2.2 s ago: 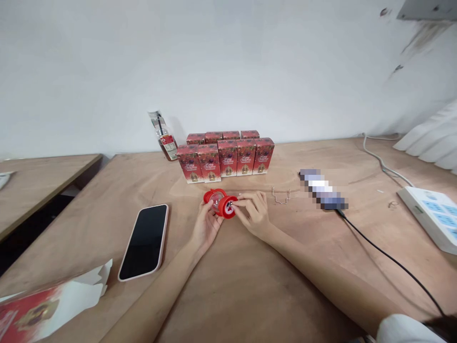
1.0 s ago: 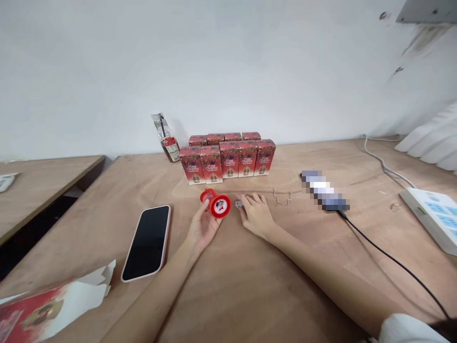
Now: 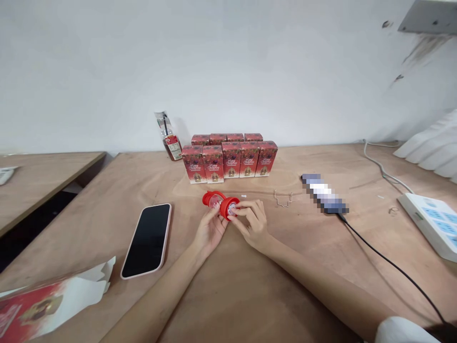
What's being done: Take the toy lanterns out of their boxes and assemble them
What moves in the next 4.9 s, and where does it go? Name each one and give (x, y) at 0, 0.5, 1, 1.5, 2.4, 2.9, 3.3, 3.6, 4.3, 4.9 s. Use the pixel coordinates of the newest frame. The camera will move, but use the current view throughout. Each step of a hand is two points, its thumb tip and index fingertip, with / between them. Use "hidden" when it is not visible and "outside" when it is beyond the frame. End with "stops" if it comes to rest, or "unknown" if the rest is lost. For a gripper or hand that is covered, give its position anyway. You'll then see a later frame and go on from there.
small white battery cover: (232, 209) (233, 208) (231, 209) (234, 209) hidden hidden hidden hidden (223, 208) (225, 209)
left hand: (221, 204)/(222, 201) (222, 205)/(223, 201) (220, 204)/(222, 201) (223, 206)/(221, 200) (223, 206)/(222, 194) (227, 210)/(226, 200) (229, 211)/(225, 196) (229, 209)/(226, 196) (216, 202)/(220, 201) (217, 203)/(222, 202)
right hand: (232, 215)/(233, 214) (234, 213)/(235, 215) (237, 214)/(229, 209) (236, 211)/(239, 200) (226, 220)/(230, 213) (228, 219)/(231, 215) (228, 219)/(231, 215) (228, 219)/(231, 220) (249, 201)/(243, 200) (247, 201)/(242, 203)

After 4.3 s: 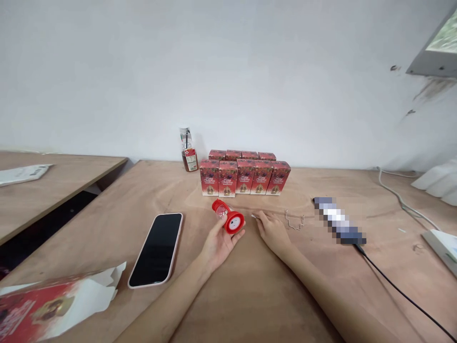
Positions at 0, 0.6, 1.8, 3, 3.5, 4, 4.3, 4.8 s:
small white battery cover: (235, 223) (237, 224) (237, 225) (237, 226) (238, 226) (238, 223) (241, 226) (246, 231)
small white plastic tab: (253, 215) (252, 219) (251, 217) (254, 223) (254, 222) (254, 222) (253, 227) (252, 228)
left hand: (228, 215)/(232, 215) (229, 217)/(234, 216) (231, 219)/(234, 215) (232, 219)/(234, 216) (232, 220)/(234, 216) (230, 215)/(236, 214) (229, 217)/(240, 217) (239, 221)/(242, 223)
right hand: (259, 218)/(253, 217) (258, 219)/(253, 220) (254, 220)/(248, 219) (256, 222)/(256, 223) (258, 219)/(262, 223) (261, 228)/(252, 222) (255, 232)/(257, 224) (256, 235)/(252, 228)

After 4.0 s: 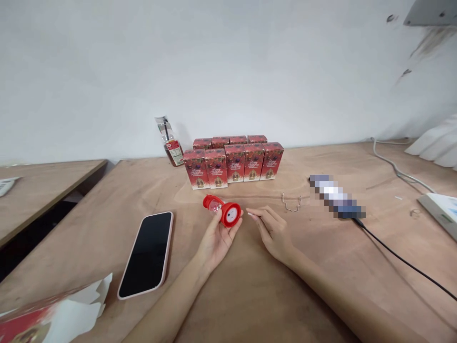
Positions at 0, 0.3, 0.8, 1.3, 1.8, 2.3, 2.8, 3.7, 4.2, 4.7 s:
small white battery cover: (232, 214) (235, 217) (241, 221) hidden hidden hidden hidden hidden hidden hidden
small white plastic tab: (247, 212) (245, 219) (245, 220) (246, 220) (246, 221) (247, 223) hidden hidden hidden hidden
bent wire lantern handle: (291, 205) (291, 205) (291, 205) (291, 205) (291, 205) (291, 205) (291, 205) (291, 205) (288, 198) (285, 192)
left hand: (222, 208)/(229, 205) (221, 209)/(233, 208) (232, 212)/(237, 214) (236, 216)/(235, 216) (237, 216)/(233, 216) (240, 218)/(234, 215) (242, 220)/(233, 215) (242, 221)/(232, 215) (233, 216)/(219, 210) (234, 216)/(218, 207)
right hand: (256, 216)/(246, 212) (250, 222)/(251, 214) (251, 225)/(245, 218) (251, 224)/(243, 221) (251, 225)/(245, 222) (252, 225)/(245, 224) (253, 228)/(245, 227) (255, 223)/(247, 228) (273, 199)/(278, 188) (275, 198)/(276, 190)

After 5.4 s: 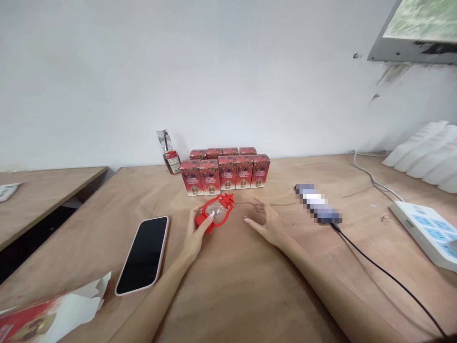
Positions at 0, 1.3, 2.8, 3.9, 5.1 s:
red toy lantern: (216, 212) (221, 225) (219, 226) (219, 228) (232, 220)
bent wire lantern handle: (256, 208) (240, 223) (242, 226) (241, 229) (250, 213)
left hand: (210, 215)/(205, 207) (209, 216)/(208, 223) (208, 214)/(206, 223) (207, 217)/(209, 222) (229, 233)/(222, 221)
right hand: (247, 219)/(254, 199) (239, 237)/(239, 213) (238, 238)/(235, 216) (238, 241)/(234, 216) (258, 216)/(247, 205)

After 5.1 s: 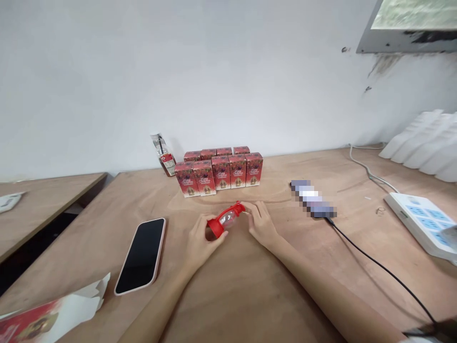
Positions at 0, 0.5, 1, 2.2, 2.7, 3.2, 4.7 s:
red toy lantern: (226, 219) (225, 225) (229, 228) (233, 227) (262, 200) (273, 196) (270, 197)
bent wire lantern handle: (243, 212) (225, 230) (227, 241) (230, 240) hidden hidden (269, 194)
red cardboard box with white flaps: (50, 315) (50, 315) (50, 315) (50, 315) (50, 315) outside (202, 221)
left hand: (223, 231)/(217, 220) (225, 236)/(221, 231) (200, 270)/(197, 240) (242, 249)/(227, 214) (93, 299)/(97, 254) (26, 325)/(59, 296) (221, 239)/(225, 225)
right hand: (252, 214)/(240, 204) (230, 244)/(215, 243) (226, 244)/(235, 205) (236, 238)/(245, 220) (252, 205)/(267, 191) (263, 198)/(285, 187) (230, 227)/(230, 227)

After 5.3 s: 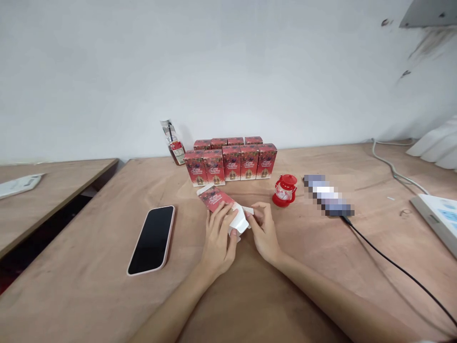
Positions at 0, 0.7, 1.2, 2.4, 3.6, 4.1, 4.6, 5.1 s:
red cardboard box with white flaps: (224, 209) (219, 209) (225, 209) (213, 223) (210, 225) stops
left hand: (232, 229)/(238, 212) (222, 225)/(224, 219) (235, 233)/(236, 222) (248, 240)/(245, 235) (248, 236)/(244, 226) (244, 232)/(243, 226) (243, 233)/(245, 223) (238, 231)/(240, 227)
right hand: (248, 214)/(252, 210) (242, 231)/(232, 213) (240, 229)/(244, 218) (248, 223)/(246, 215) (253, 222)/(244, 219) (258, 219)/(244, 219) (257, 220)/(244, 220) (255, 224)/(240, 225)

